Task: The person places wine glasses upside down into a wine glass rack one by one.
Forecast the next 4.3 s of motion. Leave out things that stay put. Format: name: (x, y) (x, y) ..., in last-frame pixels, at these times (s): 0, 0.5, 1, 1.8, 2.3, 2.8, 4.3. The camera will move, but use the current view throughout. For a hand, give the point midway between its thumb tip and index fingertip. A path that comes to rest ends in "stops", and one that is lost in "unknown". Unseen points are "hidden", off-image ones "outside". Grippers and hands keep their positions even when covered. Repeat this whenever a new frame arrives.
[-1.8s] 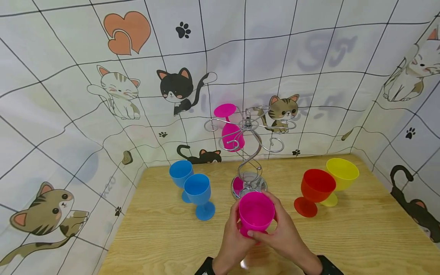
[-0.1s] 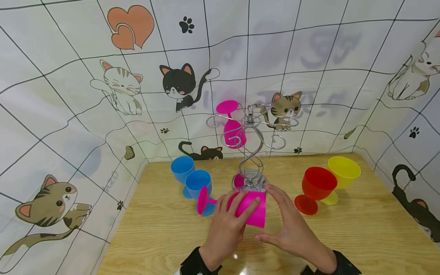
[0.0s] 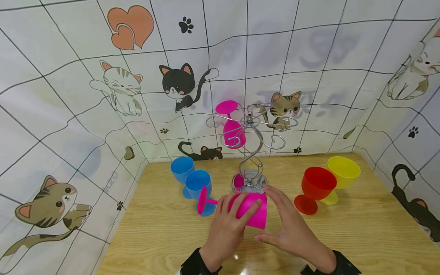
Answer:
pink plastic wine glass: (241, 208) (246, 213) (248, 213) (249, 211) (253, 208) (254, 204) (247, 207)
left hand: (257, 213) (262, 223) (263, 223) (261, 221) (258, 217) (246, 217) (243, 202)

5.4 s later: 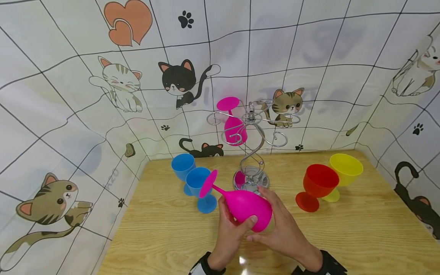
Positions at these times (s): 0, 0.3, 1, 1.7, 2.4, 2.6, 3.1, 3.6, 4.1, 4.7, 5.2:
pink plastic wine glass: (243, 206) (243, 204) (249, 202) (257, 206) (260, 207) (260, 207) (259, 207) (266, 202) (286, 196) (303, 192) (314, 184)
left hand: (247, 202) (248, 201) (258, 204) (265, 210) (266, 211) (266, 212) (265, 212) (261, 210) (258, 205) (263, 200) (263, 201)
right hand: (255, 213) (258, 211) (260, 208) (259, 207) (257, 211) (258, 211) (257, 211) (265, 205) (285, 200) (300, 197) (310, 187)

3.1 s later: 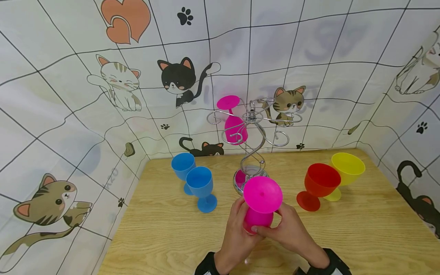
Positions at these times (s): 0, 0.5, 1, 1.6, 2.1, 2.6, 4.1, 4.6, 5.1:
pink plastic wine glass: (260, 207) (267, 202) (288, 196) (305, 192) (316, 184) (333, 164) (317, 110) (303, 109) (289, 112)
left hand: (266, 212) (262, 210) (259, 206) (264, 200) stops
right hand: (258, 211) (266, 205) (287, 200) (301, 197) (312, 187) (332, 168) (320, 109) (306, 107) (291, 109)

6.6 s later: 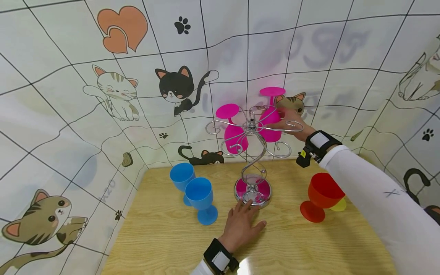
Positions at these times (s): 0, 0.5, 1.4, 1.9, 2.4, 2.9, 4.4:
pink plastic wine glass: (271, 120) (264, 122) (261, 128) (265, 128) (267, 128) (271, 127) (265, 127)
right hand: (271, 119) (265, 123) (264, 126) (267, 127) (271, 126) (275, 124) (265, 127)

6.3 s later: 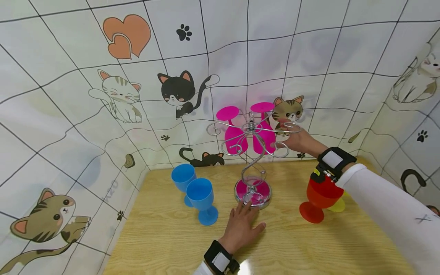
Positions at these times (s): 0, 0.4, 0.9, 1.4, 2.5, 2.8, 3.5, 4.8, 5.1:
blue plastic wine glass: (201, 199) (201, 199) (201, 199) (201, 199) (201, 199) (201, 199) (202, 199) (222, 196) (236, 198)
left hand: (265, 215) (264, 213) (263, 215) (253, 224) (200, 217) (194, 210) (202, 198) (222, 195) (236, 196)
right hand: (280, 132) (299, 135) (305, 160) (287, 200) (247, 210) (238, 206) (229, 206) (242, 195) (250, 193)

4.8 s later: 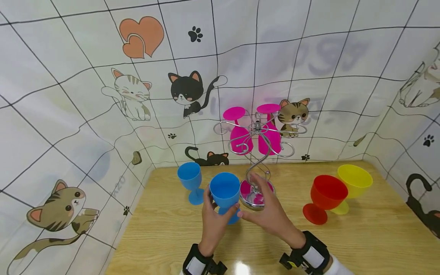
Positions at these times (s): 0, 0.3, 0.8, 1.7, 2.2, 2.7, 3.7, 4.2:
blue plastic wine glass: (226, 195) (241, 196) (263, 201) (268, 207) (268, 200) (270, 194) (260, 201) (254, 201)
left hand: (227, 193) (241, 194) (262, 197) (267, 203) (265, 206) (270, 216) (255, 202) (250, 200)
right hand: (247, 193) (255, 191) (271, 194) (273, 199) (279, 194) (286, 188) (277, 194) (288, 190)

